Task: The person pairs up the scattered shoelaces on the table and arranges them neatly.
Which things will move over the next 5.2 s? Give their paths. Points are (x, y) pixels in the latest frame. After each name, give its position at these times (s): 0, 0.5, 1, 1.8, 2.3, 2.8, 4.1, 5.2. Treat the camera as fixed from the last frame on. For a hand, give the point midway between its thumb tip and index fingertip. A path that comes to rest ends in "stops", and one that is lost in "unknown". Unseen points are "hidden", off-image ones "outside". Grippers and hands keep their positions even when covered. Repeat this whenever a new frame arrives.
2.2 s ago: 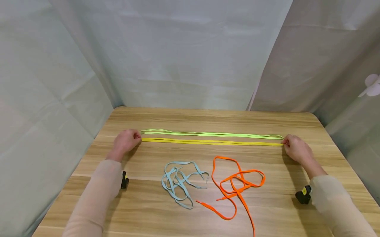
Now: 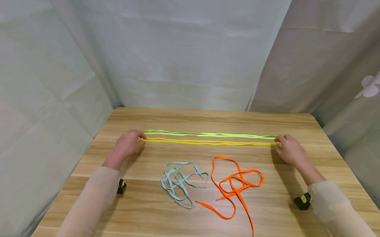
left hand: (137, 141) (148, 145) (163, 152) (190, 158) (201, 169) (206, 188) (201, 191) (159, 153)
right hand: (271, 145) (255, 149) (239, 157) (231, 163) (235, 157) (236, 155) (236, 156) (244, 157)

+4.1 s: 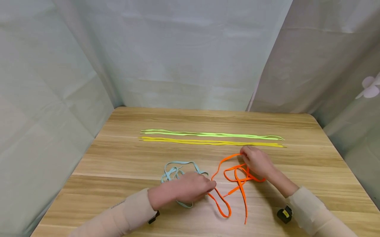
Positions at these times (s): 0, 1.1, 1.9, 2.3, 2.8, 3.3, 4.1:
orange shoelace: (217, 170) (214, 172) (205, 155) (205, 153) (205, 152) (207, 152) (208, 153)
left hand: (200, 191) (159, 153) (135, 153) (130, 152) (126, 150) (124, 150) (122, 151)
right hand: (235, 156) (244, 157) (249, 159) (252, 157) (260, 157) (271, 156) (281, 155)

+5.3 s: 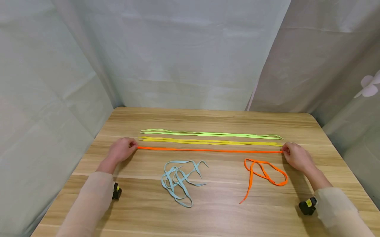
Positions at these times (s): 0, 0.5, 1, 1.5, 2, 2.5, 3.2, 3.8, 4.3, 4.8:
orange shoelace: (264, 172) (264, 172) (264, 172) (264, 172) (264, 172) (264, 172) (264, 172) (264, 172) (253, 167) (254, 167)
left hand: (130, 148) (131, 148) (131, 148) (136, 145) (157, 147) (187, 159) (220, 181) (235, 198) (240, 200) (237, 191)
right hand: (278, 151) (278, 152) (277, 153) (278, 153) (274, 154) (265, 159) (260, 163) (256, 167) (253, 169) (250, 172)

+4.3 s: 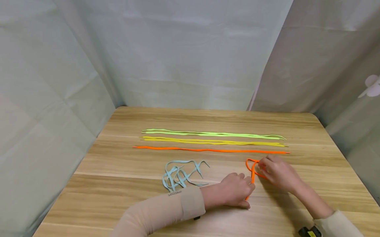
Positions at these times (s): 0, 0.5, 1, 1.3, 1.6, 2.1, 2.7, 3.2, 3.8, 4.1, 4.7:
orange shoelace: (254, 168) (254, 168) (254, 167) (252, 167) (250, 165) (245, 163) (239, 164) (229, 163) (222, 161) (217, 159) (212, 156)
left hand: (241, 200) (238, 191) (232, 183) (227, 174) (223, 168) (208, 161) (182, 150) (163, 148) (143, 146) (137, 148) (133, 151)
right hand: (254, 169) (252, 172) (251, 176) (252, 175) (254, 174) (257, 169) (265, 164) (273, 163) (278, 162) stops

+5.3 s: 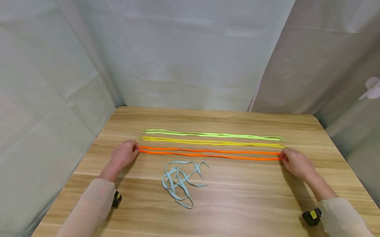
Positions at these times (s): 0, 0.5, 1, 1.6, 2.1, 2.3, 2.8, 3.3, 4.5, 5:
left hand: (130, 151) (129, 150) (129, 149) (130, 148) (133, 147) (136, 148) (142, 153) (150, 160) (157, 169) (165, 167)
right hand: (276, 159) (277, 156) (276, 155) (274, 155) (262, 153) (254, 154) (234, 156) (215, 157) (186, 163) (185, 159)

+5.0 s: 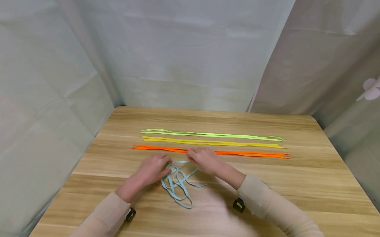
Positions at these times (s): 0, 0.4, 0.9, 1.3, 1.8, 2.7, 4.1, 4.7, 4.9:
light blue shoelace: (176, 174) (176, 166) (182, 166) (188, 166) (196, 167) (209, 169) (212, 160) stops
light blue shoelace: (180, 182) (180, 182) (177, 181) (174, 180) (171, 178) (167, 178) stops
left hand: (164, 167) (164, 168) (163, 172) (161, 175) (156, 177) (153, 181) (129, 158) (128, 154) (129, 154)
right hand: (184, 159) (188, 156) (208, 155) (222, 156) (239, 158) (270, 158) (286, 162) (283, 162) (282, 162)

